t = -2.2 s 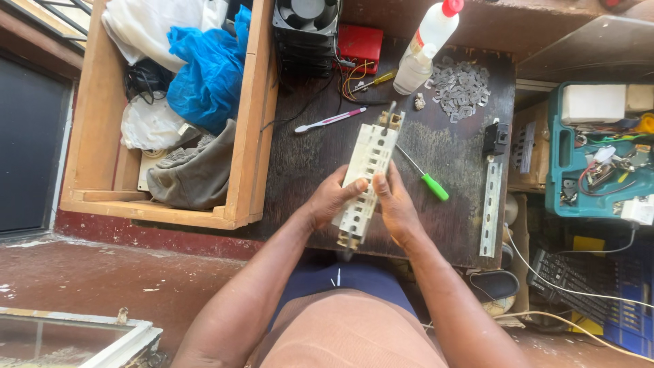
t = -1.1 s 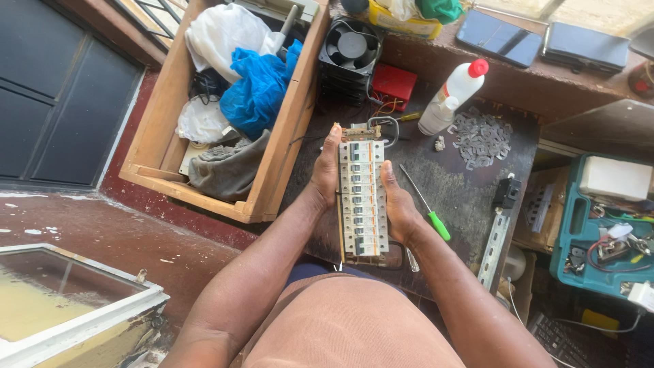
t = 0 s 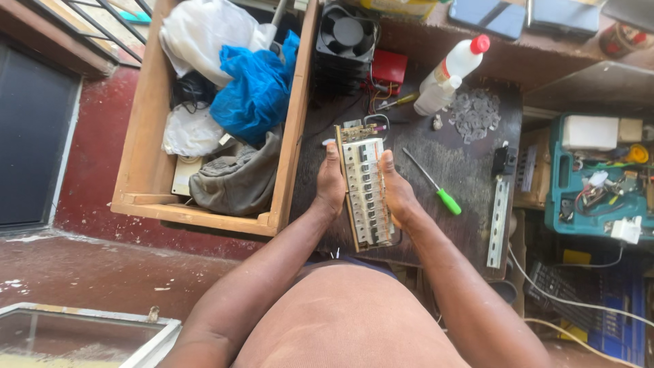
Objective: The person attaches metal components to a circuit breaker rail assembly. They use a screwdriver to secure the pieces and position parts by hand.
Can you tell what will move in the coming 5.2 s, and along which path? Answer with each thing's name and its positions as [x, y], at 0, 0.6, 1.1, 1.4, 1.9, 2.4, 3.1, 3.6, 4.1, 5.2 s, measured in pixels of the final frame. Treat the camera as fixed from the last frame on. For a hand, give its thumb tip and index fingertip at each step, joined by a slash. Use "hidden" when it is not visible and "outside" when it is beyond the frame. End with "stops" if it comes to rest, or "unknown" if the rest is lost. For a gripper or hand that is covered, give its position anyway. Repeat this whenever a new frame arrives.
white circuit breaker rail assembly: [366, 188] [371, 207] [363, 203] [364, 202] [371, 198] [367, 198] stops
green-handled screwdriver: [438, 190] [438, 190] [438, 190] [438, 190] [438, 190] [452, 185] [463, 219] [464, 216] [427, 216] [425, 204]
left hand: [329, 147]/[357, 148] [348, 223]/[344, 183] [359, 227]/[347, 180] [363, 229]/[348, 183] [360, 224]/[364, 178] [363, 226]/[364, 179] [366, 224]/[364, 180] [370, 231]/[361, 181] [374, 226]/[360, 180] [376, 226]/[363, 180]
right hand: [386, 158]/[369, 165] [356, 213]/[361, 183] [356, 223]/[358, 178] [377, 227]/[378, 174] [401, 207]/[417, 175] [461, 201]/[465, 195] [474, 229]/[477, 225] [476, 228]/[479, 221] [433, 227]/[430, 215] [425, 213]/[427, 202]

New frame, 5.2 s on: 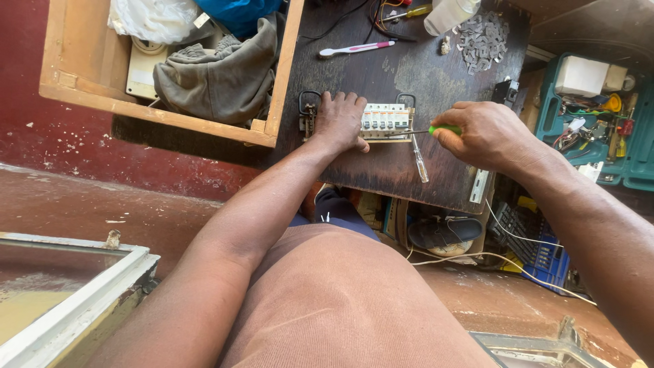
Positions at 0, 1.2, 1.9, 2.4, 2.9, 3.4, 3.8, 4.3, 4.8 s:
green-handled screwdriver: [429, 130] [424, 134] [430, 139] [423, 141] [424, 139] [417, 134] [417, 134] [413, 128] [452, 139]
right hand: [435, 134]/[434, 126] [432, 132]/[430, 133] [427, 145]/[432, 135] [420, 146]/[434, 146] [422, 143]/[441, 147] [426, 132]/[448, 139] [423, 131]/[450, 150] [423, 116]/[445, 131] [447, 143]/[459, 142]

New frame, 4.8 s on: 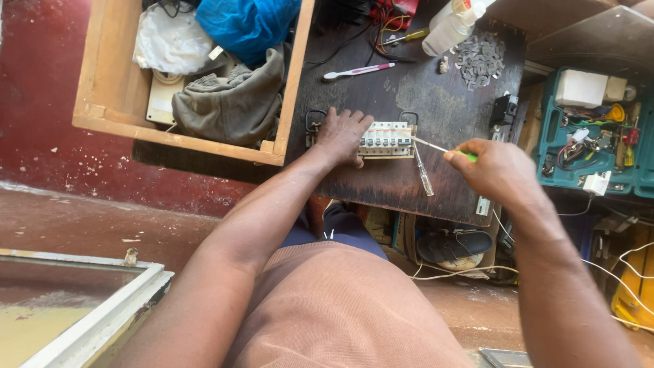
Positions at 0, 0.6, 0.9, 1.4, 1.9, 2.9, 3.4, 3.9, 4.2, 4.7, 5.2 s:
green-handled screwdriver: [452, 152] [434, 164] [430, 177] [415, 164] [393, 156] [388, 156] [397, 157] [415, 132] stops
left hand: [360, 170]/[369, 119] [339, 166]/[340, 112] [347, 173]/[337, 116] [348, 168]/[340, 120] [350, 167]/[342, 121] [349, 167]/[342, 120] [347, 167]/[340, 119] [349, 170]/[345, 119] [349, 167]/[345, 121] [361, 167]/[345, 124] [357, 173]/[349, 117]
right hand: [447, 156]/[458, 154] [431, 174]/[439, 163] [427, 182]/[429, 171] [413, 170]/[421, 164] [401, 147]/[425, 161] [396, 148]/[415, 160] [395, 157]/[421, 161] [405, 143]/[409, 127] [401, 145]/[405, 135] [401, 143]/[407, 130] [403, 141]/[410, 126]

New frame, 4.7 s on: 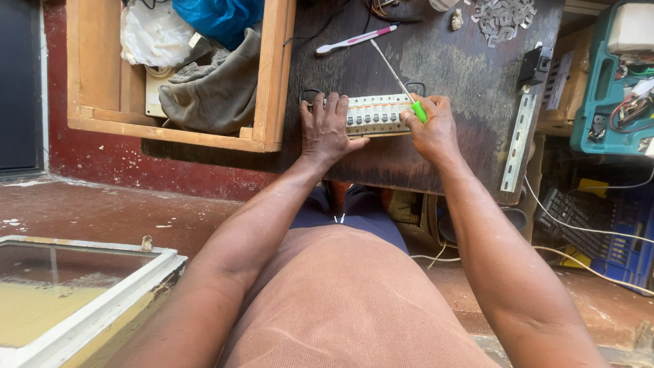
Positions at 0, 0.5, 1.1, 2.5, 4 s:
white circuit breaker rail assembly: [365, 116] [366, 117] [366, 118] [373, 121] [369, 96]
green-handled screwdriver: [413, 102] [418, 102] [426, 104] [471, 127] [459, 124]
left hand: [365, 144]/[343, 99] [362, 150]/[345, 91] [334, 117]/[295, 99] [328, 104]/[321, 105] [363, 137]/[335, 91]
right hand: [405, 113]/[413, 97] [407, 111]/[416, 92] [415, 111]/[425, 95] [462, 134]/[474, 122] [409, 77]/[411, 47]

